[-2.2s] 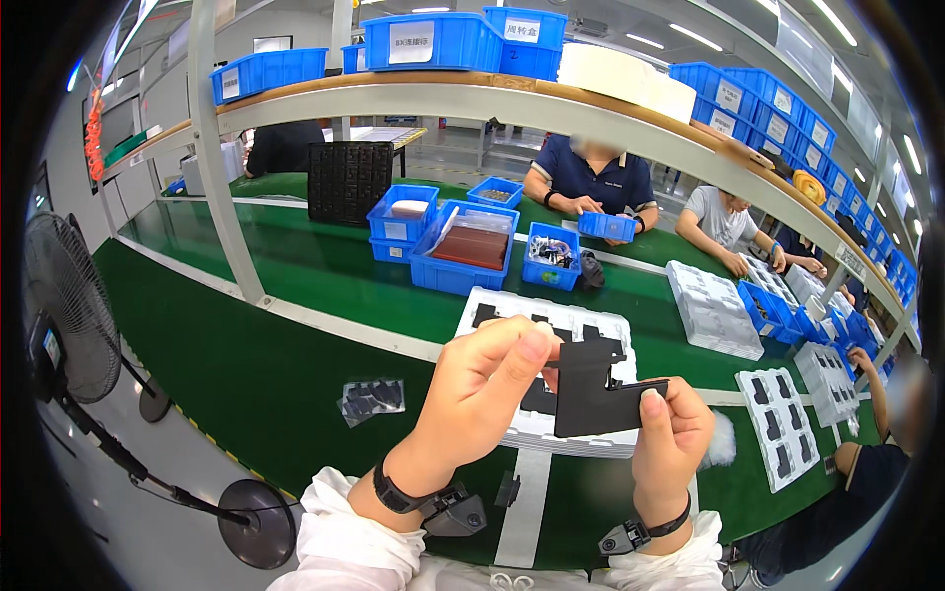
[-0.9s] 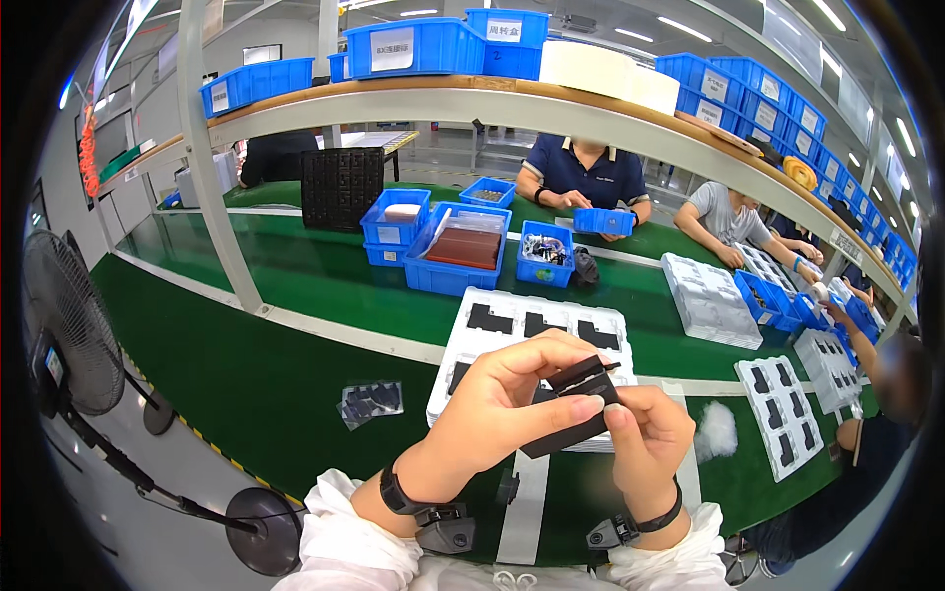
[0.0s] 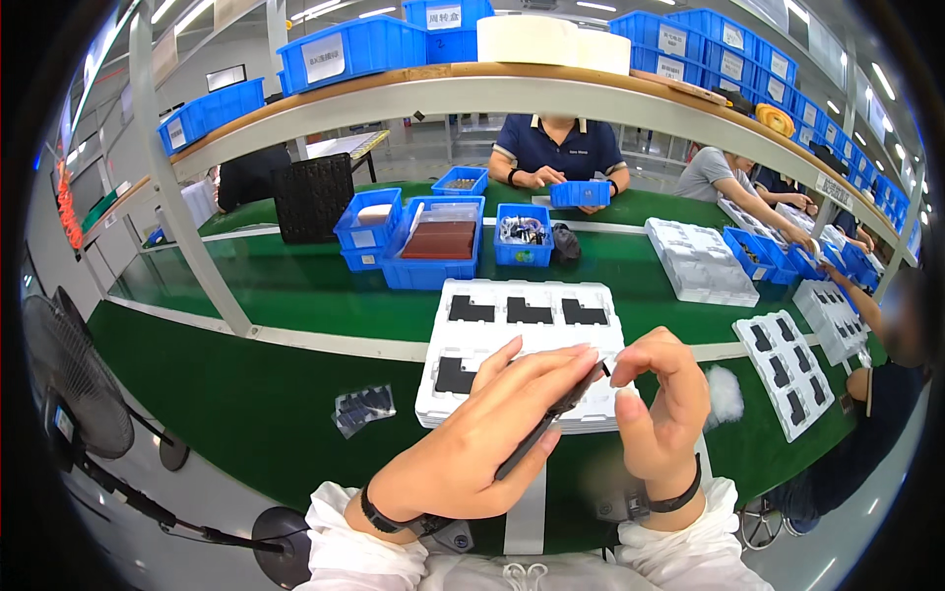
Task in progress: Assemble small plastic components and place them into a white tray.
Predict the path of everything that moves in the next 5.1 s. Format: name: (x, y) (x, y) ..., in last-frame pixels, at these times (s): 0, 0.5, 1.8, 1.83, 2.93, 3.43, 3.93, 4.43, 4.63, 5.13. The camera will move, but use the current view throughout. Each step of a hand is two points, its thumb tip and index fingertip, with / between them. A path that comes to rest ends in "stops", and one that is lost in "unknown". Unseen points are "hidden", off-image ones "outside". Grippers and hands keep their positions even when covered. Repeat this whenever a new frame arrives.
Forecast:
black L-shaped battery: (543, 426) (568, 430) (589, 414) (591, 413) (596, 419) (591, 436) (581, 412) (573, 417) stops
left hand: (546, 430)/(587, 348) (547, 445)/(603, 372) (580, 439)/(576, 341) (580, 438)/(576, 340) (568, 458)/(599, 352) (574, 484)/(617, 382) (585, 466)/(599, 337) (574, 460)/(586, 323) (581, 462)/(599, 338) (603, 487)/(593, 349)
right hand: (612, 386)/(624, 354) (620, 399)/(627, 387) (599, 413)/(615, 403) (601, 411)/(616, 403) (612, 405)/(624, 396) (581, 406)/(639, 324) (612, 396)/(593, 388) (600, 388)/(590, 356) (595, 394)/(588, 390) (597, 390)/(592, 391)

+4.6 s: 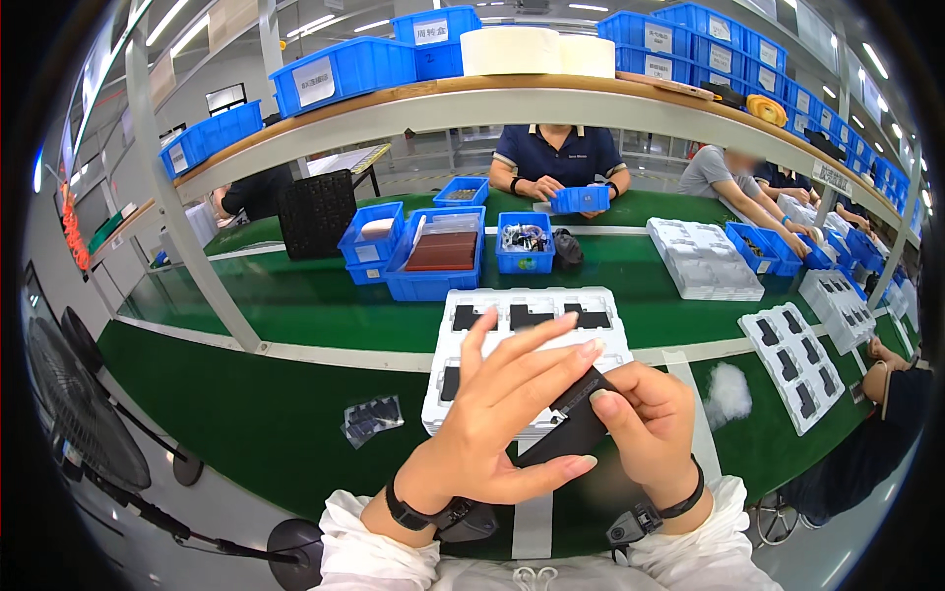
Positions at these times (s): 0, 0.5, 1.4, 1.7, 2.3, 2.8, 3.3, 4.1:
black L-shaped battery: (573, 426) (573, 424) (584, 437) (555, 398) (554, 393) (608, 367) (596, 380) (598, 382)
small black adhesive tab: hidden hidden (508, 487) (508, 487) (508, 487) (508, 487) (511, 482) (562, 456)
left hand: (579, 466)/(590, 343) (601, 490)/(586, 354) (549, 425)/(546, 365) (525, 387)/(522, 356) (543, 388)/(561, 342) (527, 482)/(530, 458) (521, 501)/(530, 465) (548, 460)/(543, 457)
right hand: (591, 398)/(585, 394) (593, 394)/(589, 395) (575, 398)/(531, 416) (614, 384)/(586, 378) (600, 384)/(593, 376) (638, 356)/(635, 351) (613, 370)/(622, 368) (575, 447)/(584, 439)

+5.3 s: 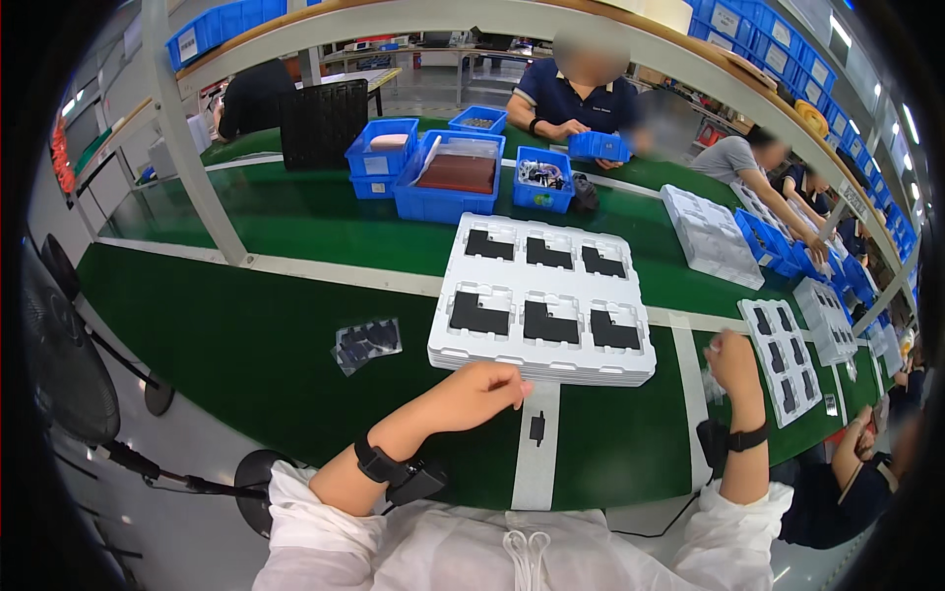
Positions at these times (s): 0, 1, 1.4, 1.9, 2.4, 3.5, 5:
black L-shaped battery: (489, 247) (478, 236) (516, 332) (581, 425) (595, 436) (591, 434) (614, 443)
left hand: (526, 392)/(504, 406) (490, 339)/(492, 361) (475, 342)/(477, 346) (556, 418)/(574, 377) (555, 409)/(588, 399) (560, 440)/(576, 360) (588, 412)/(613, 413)
right hand: (711, 352)/(718, 349) (512, 256)/(513, 243) (579, 321)/(577, 328) (616, 413)/(603, 410) (621, 429)/(607, 429) (624, 431)/(609, 430) (682, 444)/(575, 429)

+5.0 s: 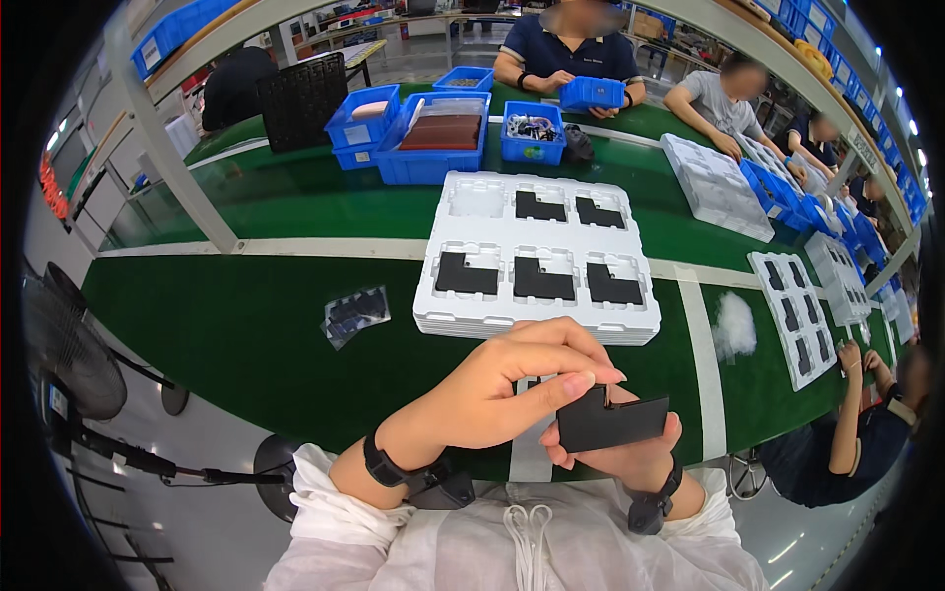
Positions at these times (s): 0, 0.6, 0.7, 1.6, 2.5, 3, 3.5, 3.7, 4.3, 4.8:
black L-shaped battery: (602, 421) (627, 393) (621, 391) (578, 422) (575, 425) stops
left hand: (582, 381)/(612, 381) (519, 345)/(539, 347) (532, 386)/(529, 385) (494, 454)/(528, 420) stops
right hand: (691, 416)/(573, 398) (711, 394)/(593, 369) (701, 392)/(592, 363) (578, 457)/(566, 407) unknown

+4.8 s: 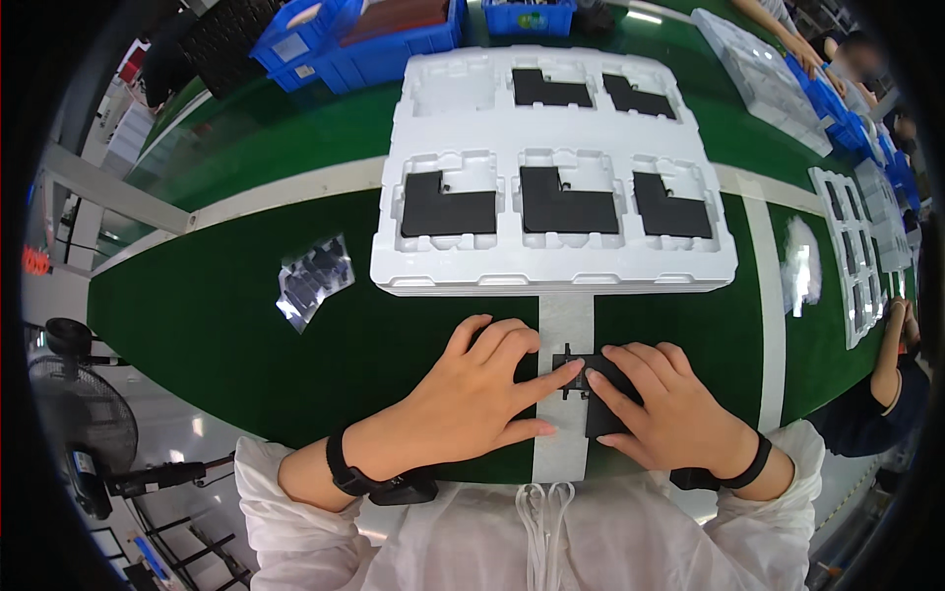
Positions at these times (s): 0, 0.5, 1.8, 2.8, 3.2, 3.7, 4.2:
black L-shaped battery: (608, 396) (609, 389) (615, 389) (813, 451) (730, 383) (696, 444) (679, 470)
small black adhesive tab: (563, 368) (562, 366) (562, 365) (860, 177) (587, 131) (563, 129) (712, 200)
left hand: (548, 431)/(578, 369) (542, 394)/(539, 382) (516, 308)/(529, 313) unknown
right hand: (611, 440)/(602, 380) (609, 430)/(600, 372) (604, 426)/(606, 364) (883, 362)/(869, 320) (831, 352)/(823, 296) (865, 246)/(632, 219) (787, 330)/(753, 283)

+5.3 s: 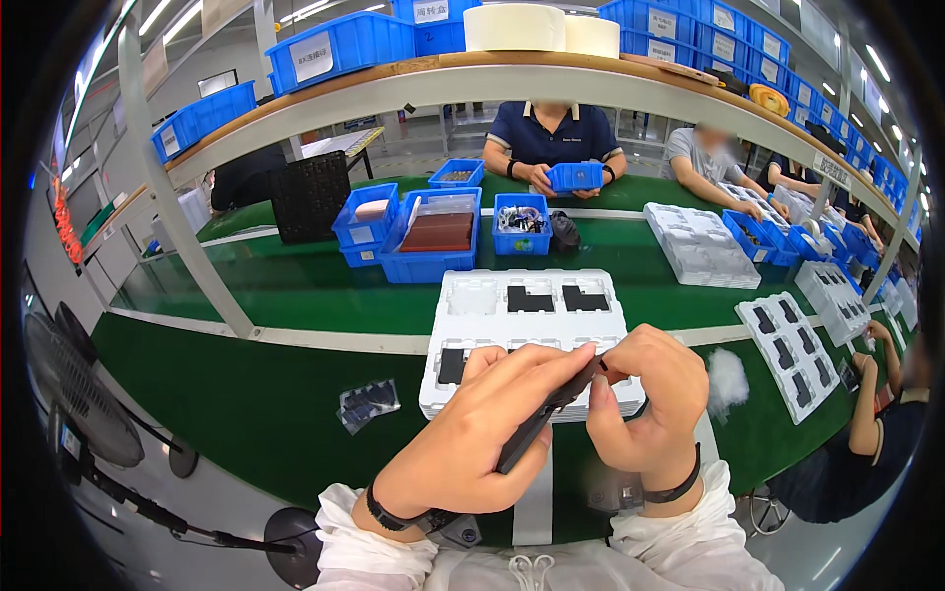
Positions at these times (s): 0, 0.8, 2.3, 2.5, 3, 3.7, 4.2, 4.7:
black L-shaped battery: (542, 418) (560, 411) (565, 408) (570, 403) (566, 413) (550, 390) (561, 393) (563, 400)
small black adhesive tab: (577, 380) (584, 373) (574, 369) (576, 367) (583, 365) (539, 340) (552, 352) (549, 356)
left hand: (532, 439)/(585, 353) (540, 437)/(594, 342) (549, 437)/(579, 326) (553, 427)/(579, 324) (554, 442)/(586, 337) (579, 427)/(563, 309) (554, 439)/(556, 305) (577, 475)/(569, 316)
right hand: (596, 382)/(607, 367) (609, 373)/(611, 370) (590, 392)/(600, 384) (592, 392)/(602, 383) (597, 369)/(621, 353) (577, 369)/(558, 363) (581, 370)/(567, 369) (579, 369)/(574, 373)

